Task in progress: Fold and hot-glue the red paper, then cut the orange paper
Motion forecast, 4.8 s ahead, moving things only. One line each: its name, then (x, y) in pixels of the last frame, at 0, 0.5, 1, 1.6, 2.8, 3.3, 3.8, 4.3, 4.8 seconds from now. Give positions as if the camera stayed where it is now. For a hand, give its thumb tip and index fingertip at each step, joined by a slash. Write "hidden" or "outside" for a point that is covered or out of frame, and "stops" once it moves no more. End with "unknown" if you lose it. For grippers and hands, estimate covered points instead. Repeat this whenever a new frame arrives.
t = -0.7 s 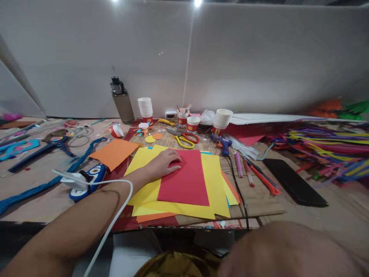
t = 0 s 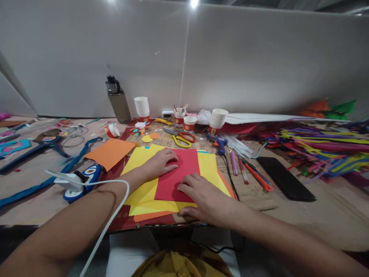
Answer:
red paper sheet: (178, 175) (177, 175) (178, 165) (178, 168) (177, 173) (180, 167) stops
left hand: (178, 166)/(180, 162) (177, 165)/(179, 162) (170, 157)/(173, 155) (171, 166)/(175, 166) (172, 168)/(176, 167) (172, 167)/(176, 167) (169, 167)/(172, 168) (165, 173)/(173, 170) (167, 172)/(173, 174)
right hand: (181, 212)/(178, 192) (183, 202)/(178, 192) (183, 176)/(185, 180) (180, 185)/(190, 188) (181, 199)/(177, 183) (184, 184)/(185, 190) (181, 177)/(196, 181) (181, 180)/(190, 182) (182, 169)/(190, 176)

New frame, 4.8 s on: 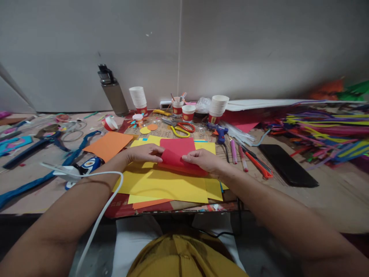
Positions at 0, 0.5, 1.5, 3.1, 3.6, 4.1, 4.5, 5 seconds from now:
blue hot glue gun: (220, 132) (220, 132) (220, 132) (220, 132) (219, 130) (228, 120) (235, 114) (214, 123)
left hand: (165, 162)/(171, 164) (172, 164)/(178, 161) (165, 151)/(172, 148) (168, 142)/(167, 141) (169, 144)/(168, 142) unknown
right hand: (179, 158)/(188, 165) (181, 163)/(182, 159) (198, 150)/(190, 145) (207, 135)/(209, 131) (218, 137)/(226, 130) (223, 133)/(225, 128) (222, 128)/(226, 118) (210, 140)/(208, 136)

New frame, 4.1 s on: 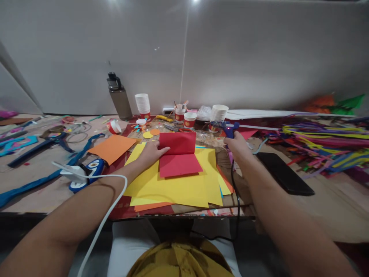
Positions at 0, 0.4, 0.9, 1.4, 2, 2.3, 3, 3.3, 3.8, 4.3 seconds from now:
blue hot glue gun: (228, 129) (235, 123) (216, 130) (201, 142) (199, 144) (199, 144) (196, 148) (192, 149) (203, 146) (192, 147)
right hand: (223, 140)/(224, 136) (222, 135)/(226, 127) (210, 147)/(209, 142) (201, 155)/(197, 148) (200, 158)/(197, 151) (200, 157)/(196, 150) (199, 158)/(195, 152) (197, 158)/(195, 154) (208, 155)/(209, 154) (198, 157)/(197, 154)

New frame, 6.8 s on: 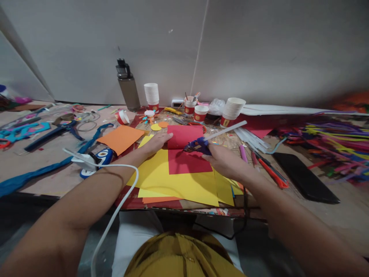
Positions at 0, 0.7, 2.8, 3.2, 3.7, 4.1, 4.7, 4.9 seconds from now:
blue hot glue gun: (199, 145) (216, 145) (193, 146) (196, 145) (184, 144) (187, 148) (203, 146) (213, 146)
right hand: (202, 155)/(203, 151) (218, 152)/(220, 151) (195, 155)/(198, 153) (199, 154)/(200, 152) (187, 153)/(186, 147) (189, 157)/(189, 153) (204, 155)/(207, 155) (214, 155)/(217, 156)

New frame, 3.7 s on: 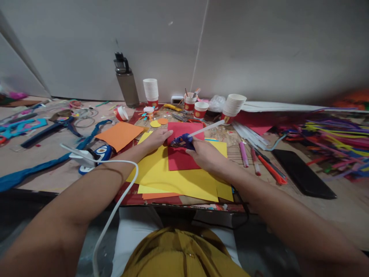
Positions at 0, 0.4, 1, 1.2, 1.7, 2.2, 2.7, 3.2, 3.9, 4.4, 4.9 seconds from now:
blue hot glue gun: (184, 141) (187, 144) (203, 143) (213, 143) (201, 142) (220, 142) (220, 142) (222, 144) (214, 144) (187, 141) (189, 141)
right hand: (187, 150)/(186, 144) (189, 154)/(189, 150) (204, 152)/(207, 151) (214, 152)/(217, 152) (203, 151)/(205, 149) (222, 151)/(226, 151) (223, 151)/(226, 152) (224, 153)/(228, 154) (214, 152)/(217, 151) (188, 151)/(191, 148) (190, 151)/(189, 146)

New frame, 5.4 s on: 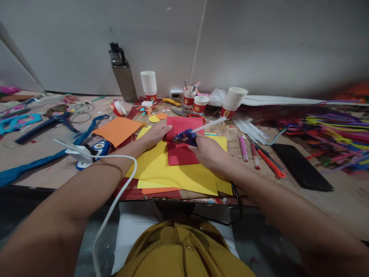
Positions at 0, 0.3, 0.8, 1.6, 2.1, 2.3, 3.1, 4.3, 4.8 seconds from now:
blue hot glue gun: (187, 137) (194, 143) (196, 140) (223, 140) (212, 142) (221, 144) (238, 122) (233, 130) (233, 130)
left hand: (175, 126)/(170, 136) (175, 126)/(172, 135) (175, 126)/(171, 135) (175, 126)/(172, 135) (177, 130)/(173, 137) (174, 130)/(173, 142) (185, 151)/(185, 142) (186, 157)/(185, 130) (186, 156)/(181, 132)
right hand: (189, 146)/(189, 142) (198, 152)/(199, 149) (199, 150)/(201, 148) (225, 150)/(229, 150) (211, 152)/(213, 152) (217, 156)/(221, 157) (229, 126)/(230, 126) (175, 143)/(179, 125) (181, 148)/(183, 133)

